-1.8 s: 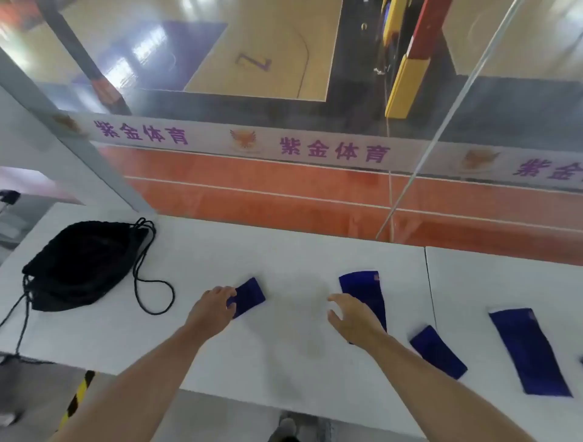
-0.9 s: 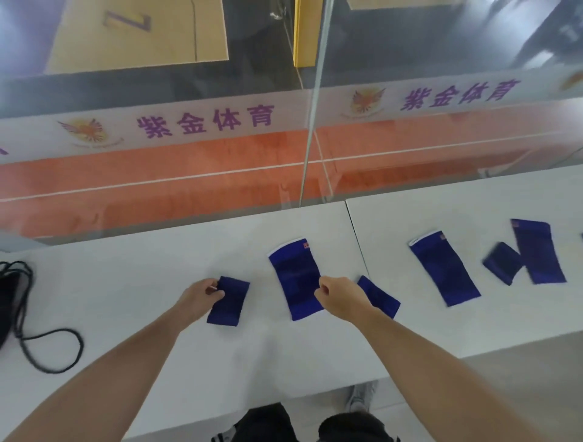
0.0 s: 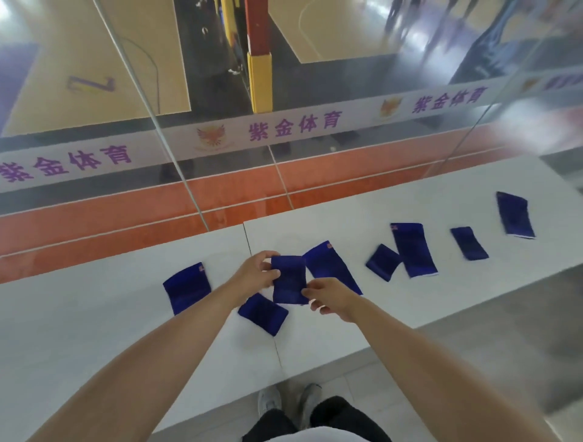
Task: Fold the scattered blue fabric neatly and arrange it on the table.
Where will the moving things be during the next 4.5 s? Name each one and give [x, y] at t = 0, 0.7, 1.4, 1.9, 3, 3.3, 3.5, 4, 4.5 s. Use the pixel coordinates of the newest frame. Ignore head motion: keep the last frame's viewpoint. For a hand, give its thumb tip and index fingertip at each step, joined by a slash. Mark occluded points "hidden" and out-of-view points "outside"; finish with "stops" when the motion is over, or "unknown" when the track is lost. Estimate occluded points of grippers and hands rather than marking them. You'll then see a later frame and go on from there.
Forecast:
small blue fabric band: [290, 279] [384, 266] [385, 263] [384, 264] [306, 267] [236, 292] [191, 320] [99, 353] [90, 352]
left hand: [278, 272]/[280, 257] [377, 258]/[380, 247] [378, 261]/[372, 260] [379, 268]/[371, 260] [296, 276]/[293, 277] [225, 310]/[225, 313] [175, 341]/[178, 343] [72, 376]/[76, 376] [98, 333]/[105, 334]
right hand: [303, 291]/[302, 295] [402, 261]/[399, 266] [403, 261]/[403, 265] [397, 259]/[400, 256] [323, 253]/[320, 252] [251, 274]/[249, 276] [202, 296]/[200, 296] [111, 330]/[111, 332] [164, 298]/[166, 304]

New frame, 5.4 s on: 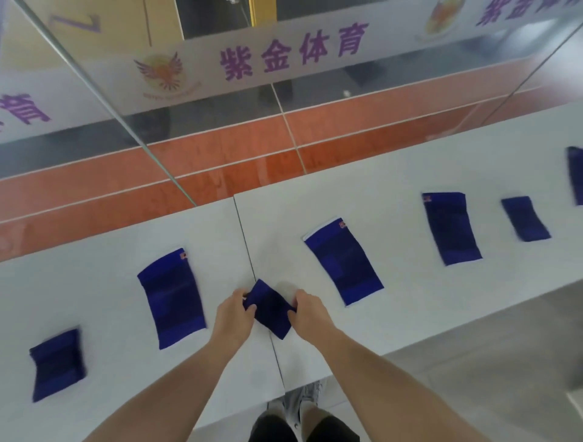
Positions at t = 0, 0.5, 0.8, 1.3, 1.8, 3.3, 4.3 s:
small blue fabric band: [271, 309] [392, 267] [495, 245] [563, 234] [538, 217] [486, 236] [167, 383]
left hand: [252, 304]/[247, 295] [370, 251]/[370, 245] [476, 234]/[471, 228] [551, 211]/[546, 210] [526, 195]/[523, 196] [471, 236]/[476, 246] [104, 417]/[108, 398]
right hand: [292, 308]/[295, 304] [420, 276]/[421, 273] [523, 265]/[523, 263] outside [560, 230]/[560, 232] [509, 234]/[507, 230] [188, 384]/[197, 377]

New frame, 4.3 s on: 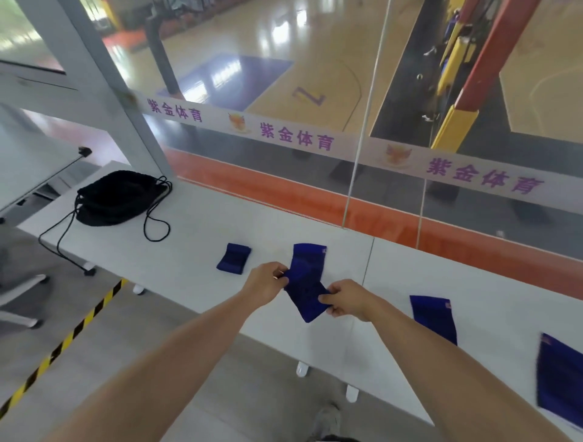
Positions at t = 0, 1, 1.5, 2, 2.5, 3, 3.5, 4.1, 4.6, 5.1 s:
small blue fabric band: [307, 293] [270, 262] stops
long blue sleeve with white trim: [435, 319] [435, 319] [435, 319] [435, 319] [435, 319] [433, 332] [372, 291] [306, 268] [307, 272] [306, 259]
left hand: [285, 280]/[287, 275] [242, 260]/[243, 253] [233, 268]/[241, 256] [295, 258]/[293, 260] [390, 301]/[398, 304] [414, 300]/[414, 297] [354, 256]/[354, 258] [295, 233]/[297, 239] [299, 240]/[301, 236] [353, 268]/[345, 273]
right hand: [320, 299]/[323, 301] [273, 273]/[283, 268] [269, 285]/[270, 272] [346, 291]/[346, 296] [463, 361]/[463, 370] [450, 361]/[453, 363] [390, 319]/[390, 326] [313, 287]/[314, 296] [316, 288]/[318, 300] [382, 313]/[381, 320]

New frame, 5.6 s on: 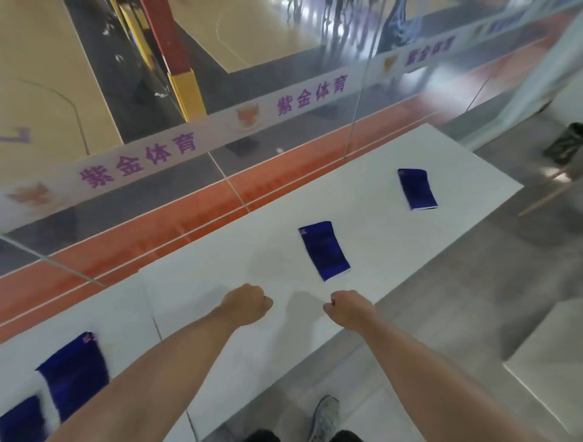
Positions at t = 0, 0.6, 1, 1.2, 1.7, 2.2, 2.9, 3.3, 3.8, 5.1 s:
long blue sleeve with white trim: [324, 251] [324, 251] [325, 250] [324, 252] [384, 206] [427, 183] [418, 190] [403, 192] [357, 212] [150, 346]
left hand: [263, 299]/[254, 310] [297, 249]/[295, 255] [304, 232]/[303, 229] [298, 234]/[301, 231] [355, 191]/[356, 195] [405, 162]/[406, 165] [400, 174]/[399, 173] [373, 184]/[373, 187] [330, 221]/[331, 221] [96, 382]/[93, 375]
right hand: [331, 305]/[338, 312] [354, 268]/[356, 273] [345, 267]/[352, 272] [347, 264]/[348, 268] [413, 214]/[416, 220] [450, 194]/[454, 199] [431, 204]/[438, 207] [425, 196]/[428, 197] [372, 204]/[377, 205] [183, 312]/[168, 314]

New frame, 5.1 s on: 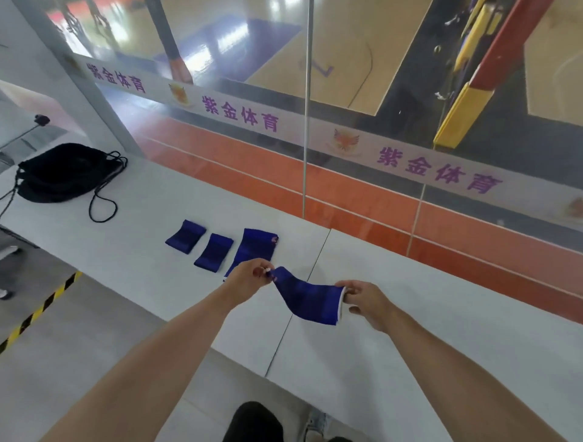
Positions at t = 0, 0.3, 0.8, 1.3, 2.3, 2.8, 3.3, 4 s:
long blue sleeve with white trim: [309, 298] [302, 271] [299, 274] [295, 273] [288, 277] [293, 270] stops
left hand: [269, 282]/[272, 276] [275, 249]/[275, 248] [313, 245]/[319, 241] [281, 315]/[297, 283] [274, 290]/[281, 288] [283, 263]/[281, 262] [282, 280]/[293, 271] [233, 281]/[246, 273]
right hand: [345, 301]/[335, 290] [324, 302]/[329, 304] [278, 307]/[275, 313] [302, 315]/[304, 302] [294, 318]/[299, 297] [309, 279]/[307, 282] [307, 272]/[311, 280] [278, 278]/[279, 284]

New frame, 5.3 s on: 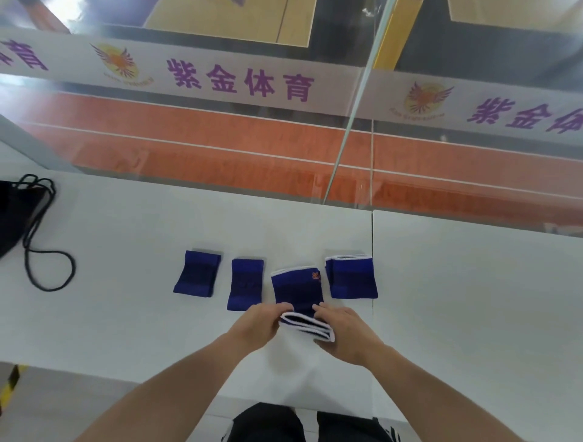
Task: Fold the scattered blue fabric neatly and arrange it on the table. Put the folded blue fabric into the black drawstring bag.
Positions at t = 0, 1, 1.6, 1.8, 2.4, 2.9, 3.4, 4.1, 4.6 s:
long blue sleeve with white trim: [299, 296] [294, 292] [294, 293] [294, 293] [305, 300] [350, 277] [351, 277] [344, 297] [315, 332]
left hand: [282, 317]/[295, 310] [297, 324]/[297, 298] [298, 323]/[293, 294] [292, 320]/[293, 292] [287, 328]/[296, 306] [340, 275]/[332, 272] [342, 280]/[330, 276] [335, 299]/[319, 256] [309, 337]/[305, 325]
right hand: [316, 337]/[313, 315] [312, 297]/[319, 291] [304, 323]/[309, 295] [311, 321]/[308, 295] [314, 292]/[314, 296] [366, 271]/[362, 267] [369, 278]/[370, 265] [345, 290]/[350, 287] [321, 324]/[326, 307]

